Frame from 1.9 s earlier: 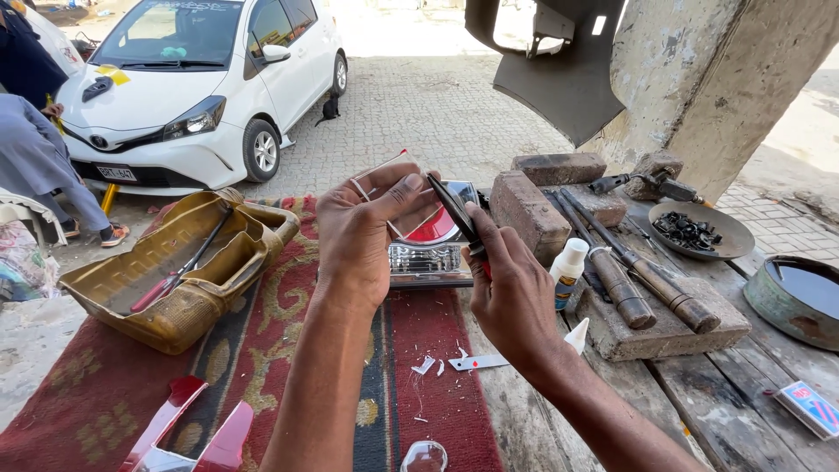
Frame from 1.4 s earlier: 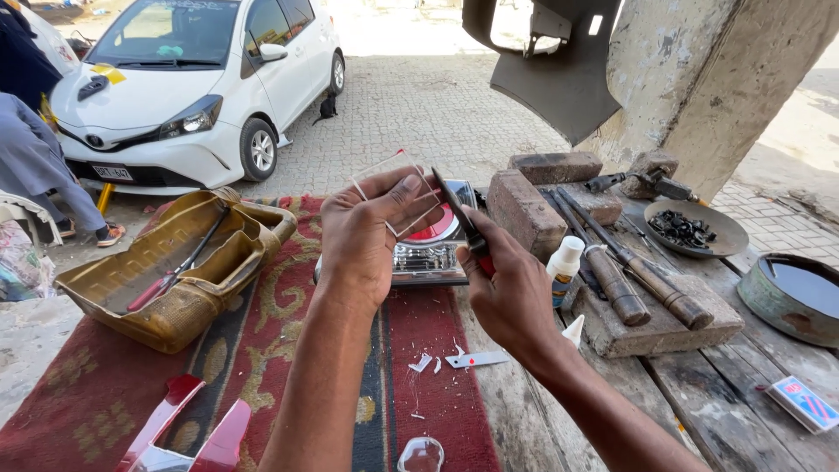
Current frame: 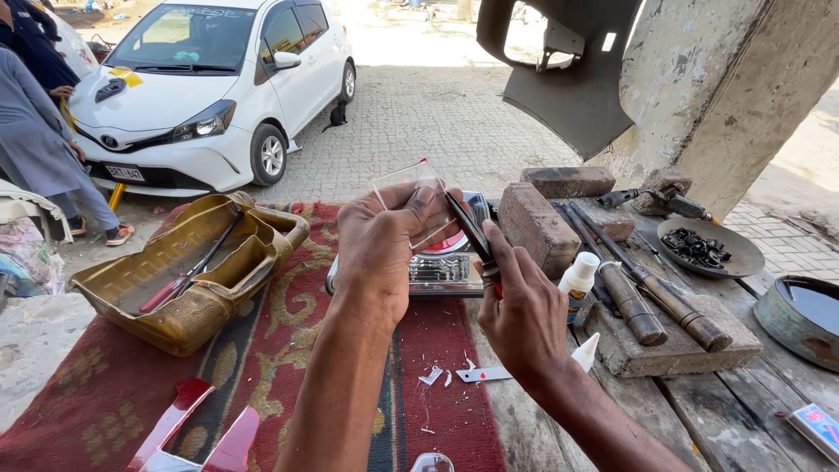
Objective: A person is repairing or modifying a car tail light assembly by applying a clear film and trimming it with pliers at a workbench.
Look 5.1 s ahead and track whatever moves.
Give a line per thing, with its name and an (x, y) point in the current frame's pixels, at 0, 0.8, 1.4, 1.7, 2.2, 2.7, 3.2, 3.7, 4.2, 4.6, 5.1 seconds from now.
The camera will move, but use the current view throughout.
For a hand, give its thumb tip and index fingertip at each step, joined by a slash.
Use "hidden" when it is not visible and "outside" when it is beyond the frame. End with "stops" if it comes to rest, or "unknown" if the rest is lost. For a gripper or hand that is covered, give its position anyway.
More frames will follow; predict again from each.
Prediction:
clear square plastic piece: (414, 205) (432, 204) (434, 213) (431, 211) (444, 208) (454, 219) (473, 217) (457, 231) (468, 221) (408, 222) (420, 215)
red and black needle-nose pliers: (484, 253) (501, 247) (495, 254) (494, 257) (492, 352) (473, 395) (473, 395) (473, 395) (467, 383) (538, 268) (506, 238)
left hand: (437, 189)/(442, 184) (450, 191)/(454, 190) (453, 199)/(458, 195) (449, 196)/(455, 193) (459, 195)/(450, 189) (464, 214)/(462, 193) (476, 200)/(467, 188) (478, 209)/(463, 199) (480, 210)/(460, 200) (415, 173)/(405, 210) (413, 173)/(402, 192)
right hand: (483, 270)/(488, 224) (513, 277)/(502, 214) (483, 265)/(493, 222) (459, 270)/(465, 241) (494, 378)/(479, 362) (459, 322)/(449, 311) (495, 252)/(503, 245) (481, 281)/(484, 286) (473, 404)/(485, 384) (545, 281)/(538, 294) (493, 254)/(484, 209)

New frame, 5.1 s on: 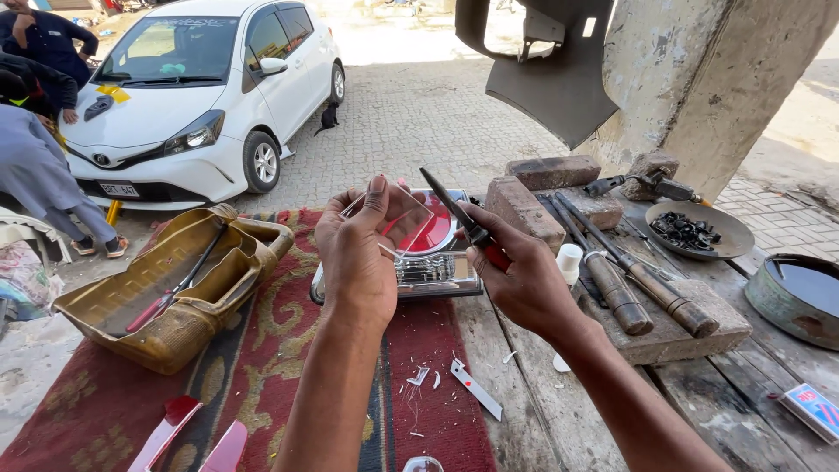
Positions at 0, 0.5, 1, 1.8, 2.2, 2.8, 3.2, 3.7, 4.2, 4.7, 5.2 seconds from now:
clear square plastic piece: (391, 218) (389, 219) (389, 223) (410, 222) (427, 226) (440, 227) (452, 245) (457, 254) (445, 242) (463, 251) (443, 237)
red and black needle-nose pliers: (477, 236) (469, 238) (477, 248) (448, 398) (458, 396) stops
left hand: (380, 176)/(372, 195) (375, 178)/(366, 195) (378, 179)/(369, 198) (421, 185)/(410, 194) (445, 195)/(443, 201) (455, 203)/(458, 212) (471, 212)/(467, 231) (471, 214)/(467, 239) (451, 192)/(456, 222) (475, 205)/(472, 226) (459, 194)/(464, 213)
right hand: (470, 252)/(458, 206) (487, 257)/(458, 215) (464, 256)/(464, 217) (451, 407)/(432, 388) (458, 257)/(448, 246) (472, 255)/(480, 246) (467, 284)/(480, 277) (463, 294)/(481, 291) (460, 284)/(473, 267) (471, 298)/(485, 280) (464, 275)/(479, 262)

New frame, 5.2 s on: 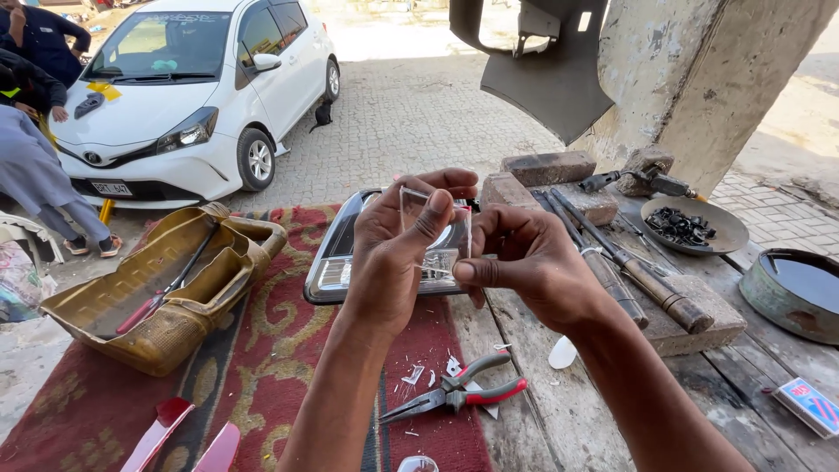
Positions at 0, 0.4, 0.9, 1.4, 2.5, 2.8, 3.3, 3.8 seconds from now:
clear square plastic piece: (435, 236) (469, 264) (479, 283) (486, 269) (500, 269) (498, 273) (496, 276) (499, 264)
left hand: (450, 193)/(456, 212) (454, 208)/(480, 235) (485, 246)/(480, 234) (480, 249)/(473, 249) (479, 254)/(470, 247) (481, 265)/(470, 253) (475, 266)/(469, 253) (475, 251)/(467, 245)
right hand: (456, 274)/(472, 262) (499, 270)/(511, 257) (492, 263)/(491, 257) (504, 245)/(505, 245) (508, 233)/(509, 242) (497, 237)/(497, 243) (492, 236)/(495, 245) (499, 225)/(503, 234)

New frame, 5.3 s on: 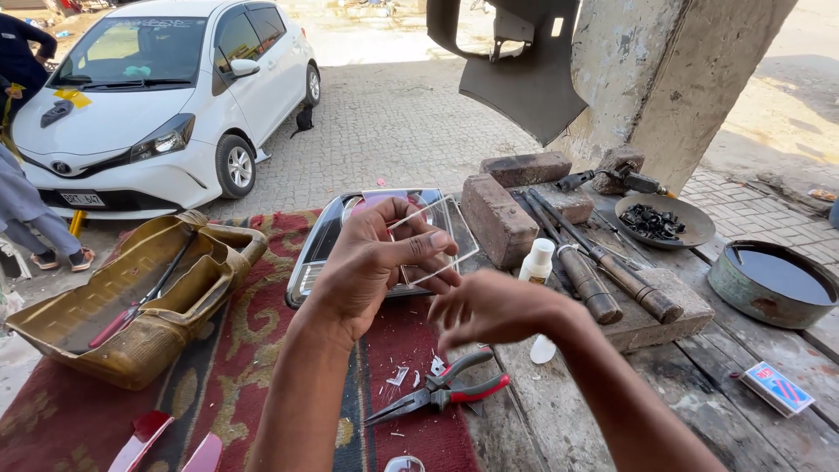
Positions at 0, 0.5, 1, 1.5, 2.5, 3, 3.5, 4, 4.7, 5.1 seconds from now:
clear square plastic piece: (433, 241) (430, 236) (410, 216) (481, 360) (378, 200) (375, 202) (391, 205) (397, 210) (403, 219) (402, 219)
red and black needle-nose pliers: (437, 392) (433, 386) (487, 254) (517, 185) (483, 206) (479, 211) (490, 208) (480, 214) (478, 232) (475, 228)
left hand: (448, 237)/(427, 228) (450, 234)/(425, 216) (433, 220)/(430, 219) (505, 372)/(546, 342) (401, 191)/(399, 174) (397, 197)/(394, 175) (413, 203)/(410, 182) (421, 211)/(423, 200) (430, 221)/(428, 200) (424, 225)/(426, 199)
right hand: (433, 354)/(434, 330) (446, 404)/(455, 380) (498, 287)/(465, 251) (500, 217)/(497, 206) (508, 223)/(474, 173) (480, 217)/(467, 178) (478, 226)/(476, 176) (499, 220)/(467, 176) (455, 234)/(460, 194) (455, 247)/(458, 209)

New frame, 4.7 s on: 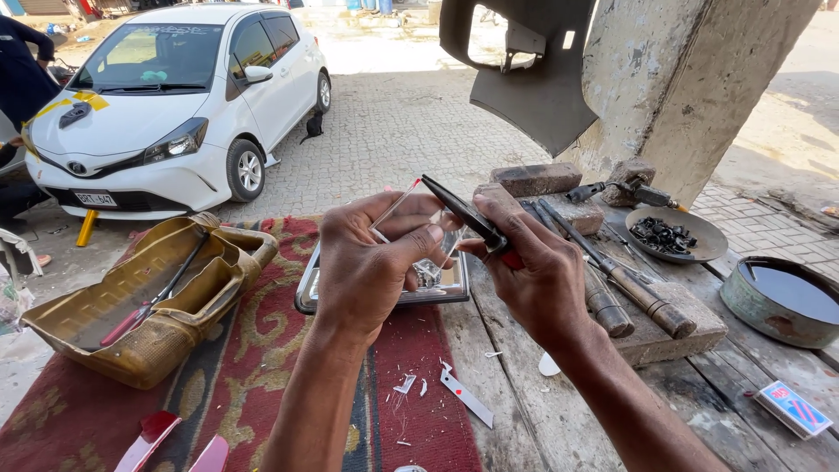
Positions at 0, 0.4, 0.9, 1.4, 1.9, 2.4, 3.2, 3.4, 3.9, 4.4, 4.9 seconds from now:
clear square plastic piece: (418, 226) (416, 225) (414, 228) (418, 237) (406, 230) (404, 223) (403, 224) (411, 228) (430, 249) (459, 299) (415, 249)
red and black needle-nose pliers: (496, 240) (491, 235) (479, 238) (483, 247) (482, 240) (483, 237) (474, 243) (481, 245) (466, 302) (437, 349) (494, 214)
left hand: (445, 228)/(442, 207) (438, 231)/(441, 206) (440, 229)/(442, 206) (439, 239)/(449, 214) (430, 242)/(434, 210) (428, 232)/(433, 203) (427, 231)/(429, 202) (428, 236)/(425, 209) (456, 262)/(460, 237) (475, 306)/(482, 309) (426, 262)/(410, 261)
right hand: (467, 242)/(475, 202) (466, 255)/(471, 217) (478, 243)/(468, 199) (458, 246)/(461, 214) (457, 251)/(458, 215) (485, 244)/(466, 202) (452, 243)/(457, 202) (453, 244)/(458, 207) (461, 330)/(444, 314) (447, 358)/(422, 355) (477, 244)/(473, 225)

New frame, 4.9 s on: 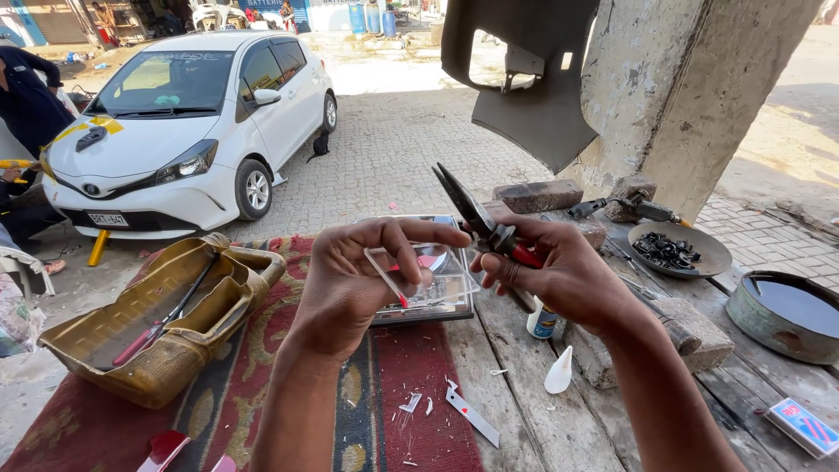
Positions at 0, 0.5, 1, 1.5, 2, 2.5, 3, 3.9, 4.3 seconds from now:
clear square plastic piece: (419, 273) (429, 247) (407, 233) (425, 245) (435, 265) (427, 242) (433, 246) (423, 240) (421, 246)
red and black needle-nose pliers: (497, 237) (518, 219) (520, 256) (509, 224) (523, 214) (496, 228) (501, 227) (497, 238) (476, 240)
left hand: (430, 285)/(415, 284) (449, 261)/(443, 251) (424, 238)/(399, 226) (441, 223)/(458, 239) (456, 247)/(460, 245) (437, 232)/(394, 223) (444, 232)/(401, 169) (427, 228)/(418, 205) (429, 225)/(421, 199)
right hand: (481, 267)/(476, 247) (496, 235)/(474, 203) (506, 291)/(494, 250) (486, 241)/(472, 206) (486, 231)/(486, 197) (470, 241)/(467, 231) (477, 239)/(467, 208) (478, 254)/(474, 201) (499, 262)/(458, 196)

